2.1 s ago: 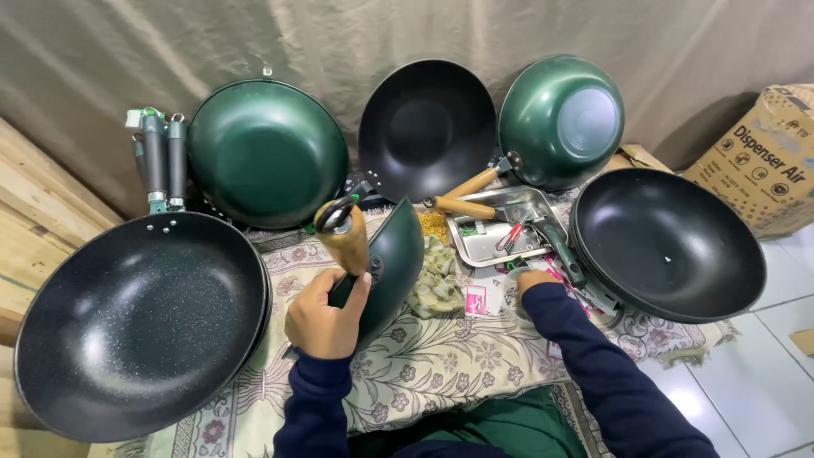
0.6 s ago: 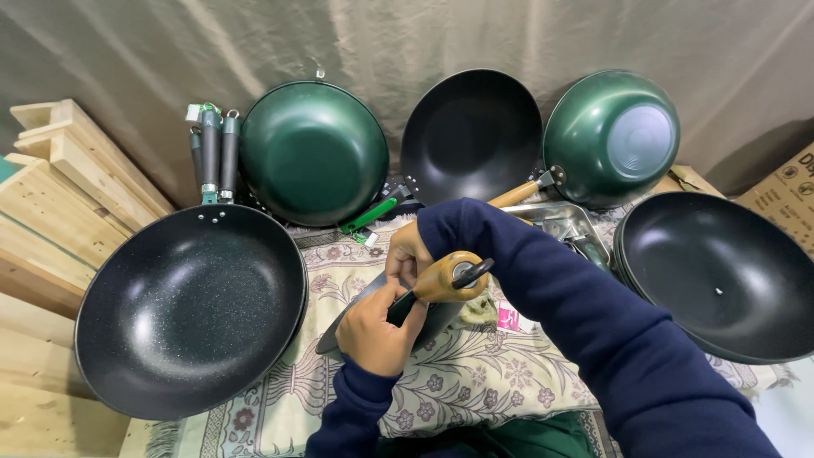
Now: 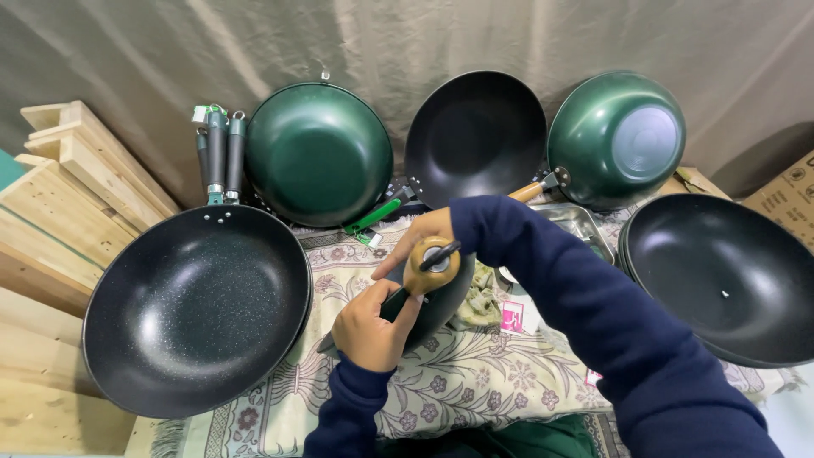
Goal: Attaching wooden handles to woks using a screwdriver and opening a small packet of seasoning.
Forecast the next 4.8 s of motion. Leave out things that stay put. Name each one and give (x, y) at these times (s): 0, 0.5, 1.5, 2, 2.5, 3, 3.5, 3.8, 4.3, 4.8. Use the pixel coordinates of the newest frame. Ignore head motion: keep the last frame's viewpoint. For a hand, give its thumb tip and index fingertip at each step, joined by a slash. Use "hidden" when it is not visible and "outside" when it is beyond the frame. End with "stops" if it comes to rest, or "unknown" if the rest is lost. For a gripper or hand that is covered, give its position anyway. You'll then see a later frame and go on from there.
green wok with wooden handle: (426, 303) (430, 308) (420, 253) (424, 252) (428, 255) (434, 258) (433, 258) (431, 260) (423, 260) (419, 260)
left hand: (415, 297)/(402, 299) (413, 300)/(401, 316) (418, 281)/(406, 319) (413, 279)/(402, 317) (423, 282)/(407, 319) (425, 280)/(410, 320) (426, 284)/(407, 321) (427, 283)/(406, 323) (424, 285)/(411, 322) (422, 289)/(419, 317)
right hand: (420, 276)/(381, 277) (431, 303)/(395, 278) (550, 270)/(552, 258) (556, 307)/(553, 306) (550, 315)/(548, 314) (549, 316)/(548, 314) (549, 314)/(543, 309) (550, 311)/(547, 309) (550, 312)/(550, 309) (494, 293)/(495, 285)

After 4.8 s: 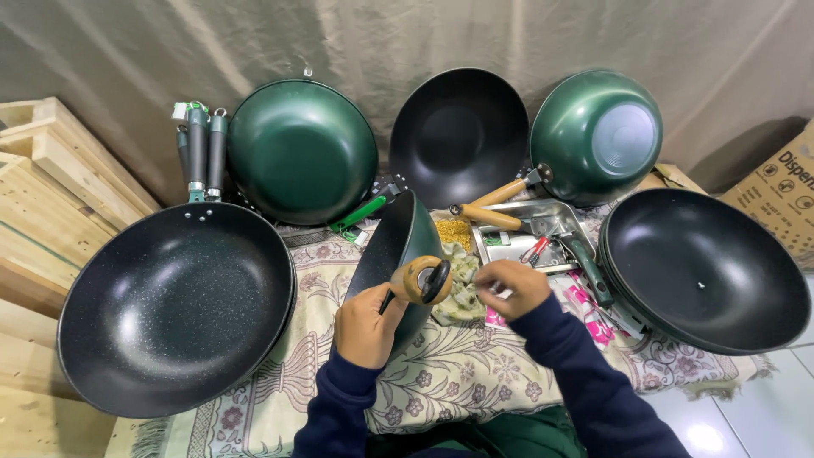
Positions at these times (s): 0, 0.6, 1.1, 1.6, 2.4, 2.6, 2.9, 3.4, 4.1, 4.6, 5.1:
left hand: (404, 286)/(401, 314) (404, 295)/(401, 297) (405, 295)/(402, 298) (408, 290)/(401, 297) (406, 290)/(401, 301) (407, 290)/(400, 298) (407, 289)/(400, 298) (406, 289)/(398, 300) (408, 292)/(403, 293) stops
right hand: (477, 289)/(478, 282) (425, 298)/(425, 289) (429, 302)/(435, 298) (430, 294)/(427, 288) (427, 302)/(427, 292) (428, 298)/(428, 291) (427, 298)/(429, 292) (425, 301)/(429, 287) (429, 299)/(426, 289) (429, 304)/(431, 291) (424, 304)/(426, 285)

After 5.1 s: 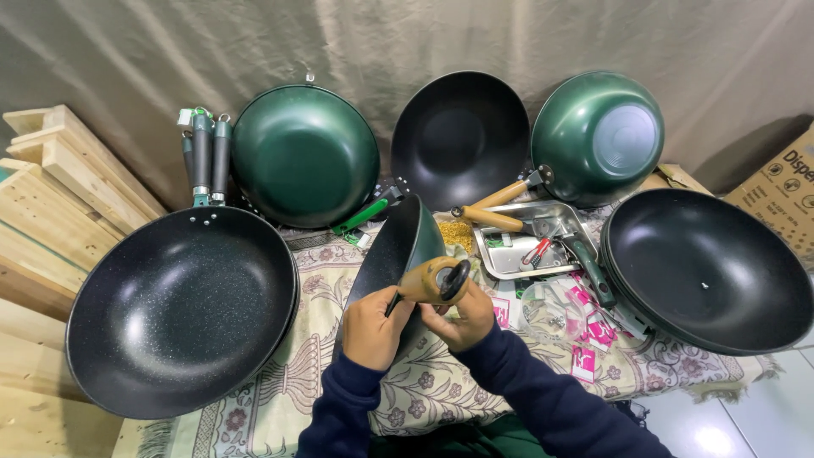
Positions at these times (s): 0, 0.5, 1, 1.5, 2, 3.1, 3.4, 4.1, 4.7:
green wok with wooden handle: (398, 260) (399, 259) (400, 258) (398, 259) (399, 260) (400, 259) (400, 260) (403, 259) (417, 268)
left hand: (406, 302)/(410, 294) (405, 303)/(409, 297) (406, 301)/(406, 300) (403, 302)/(406, 299) (409, 301)/(409, 297) (410, 302)/(406, 304) (410, 300)/(404, 306) (406, 303)/(402, 301) (401, 283)/(393, 313)
right hand: (426, 307)/(428, 287) (426, 303)/(424, 287) (427, 300)/(424, 295) (424, 306)/(423, 291) (427, 311)/(430, 298) (426, 313)/(435, 311) (426, 304)/(427, 301) (428, 312)/(428, 307) (546, 313)/(541, 307)

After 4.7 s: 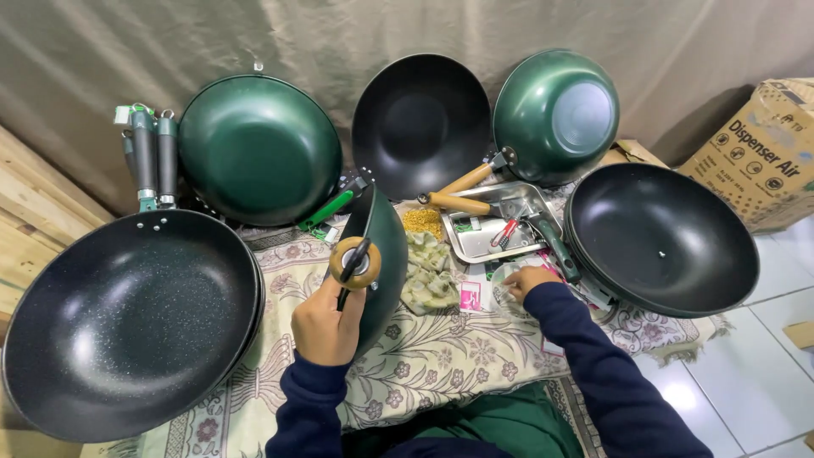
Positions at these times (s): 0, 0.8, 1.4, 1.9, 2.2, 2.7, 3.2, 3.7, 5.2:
green wok with wooden handle: (375, 257) (371, 255) (364, 261) (349, 281) (348, 281) (350, 279) (351, 278) (347, 274) (353, 254)
left hand: (359, 273)/(355, 305) (361, 275)/(347, 309) (374, 302)/(370, 290) (370, 308)/(366, 297) (371, 306)/(365, 296) (372, 306)/(366, 298) (374, 306)/(367, 299) (364, 298)/(366, 285) (362, 277)/(366, 261)
right hand: (513, 290)/(508, 285) (508, 293)/(513, 288) (420, 219)/(415, 209) (383, 265)/(373, 281) (384, 269)/(376, 281) (384, 270)/(376, 281) (380, 274)/(374, 283) (357, 250)/(333, 237) (502, 292)/(506, 288)

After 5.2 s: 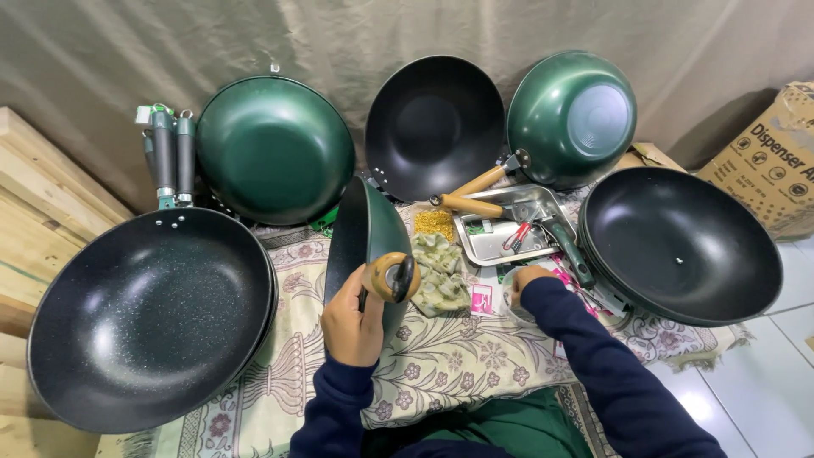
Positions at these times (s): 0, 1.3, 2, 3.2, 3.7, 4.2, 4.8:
left hand: (378, 278)/(381, 262) (389, 289)/(383, 272) stops
right hand: (513, 295)/(518, 292) (391, 289)/(394, 263) (414, 281)/(412, 271) (404, 285)/(398, 265) stops

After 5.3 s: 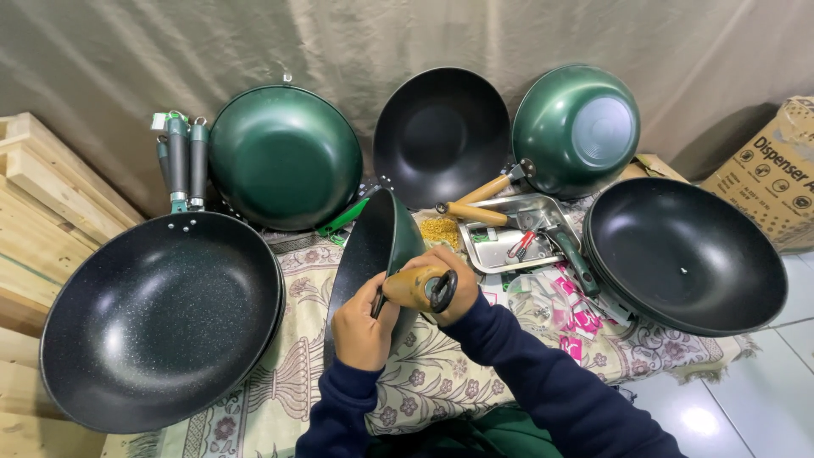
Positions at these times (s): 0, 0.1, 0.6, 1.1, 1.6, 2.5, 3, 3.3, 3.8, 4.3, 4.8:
green wok with wooden handle: (375, 260) (375, 259) (382, 262) (385, 268) (385, 269) (384, 271) (391, 272) (395, 274) (391, 274) (383, 266) (371, 274)
left hand: (397, 296)/(392, 276) (396, 298)/(394, 278) (402, 298)/(396, 289) (392, 293)/(389, 291) (390, 291)/(387, 291) (396, 292)/(387, 291) (382, 282)/(374, 286) (381, 273)/(381, 289) (381, 272)/(379, 288) (386, 277)/(382, 292) (399, 292)/(390, 294)
right hand: (407, 290)/(407, 272) (407, 290)/(407, 275) (420, 287)/(412, 270) (416, 281)/(416, 252) (419, 280)/(416, 265) (415, 289)/(422, 273) (514, 268)/(510, 256) (526, 297)/(521, 294) (537, 305)/(537, 304) (520, 267)/(518, 256) (387, 239)/(375, 232)

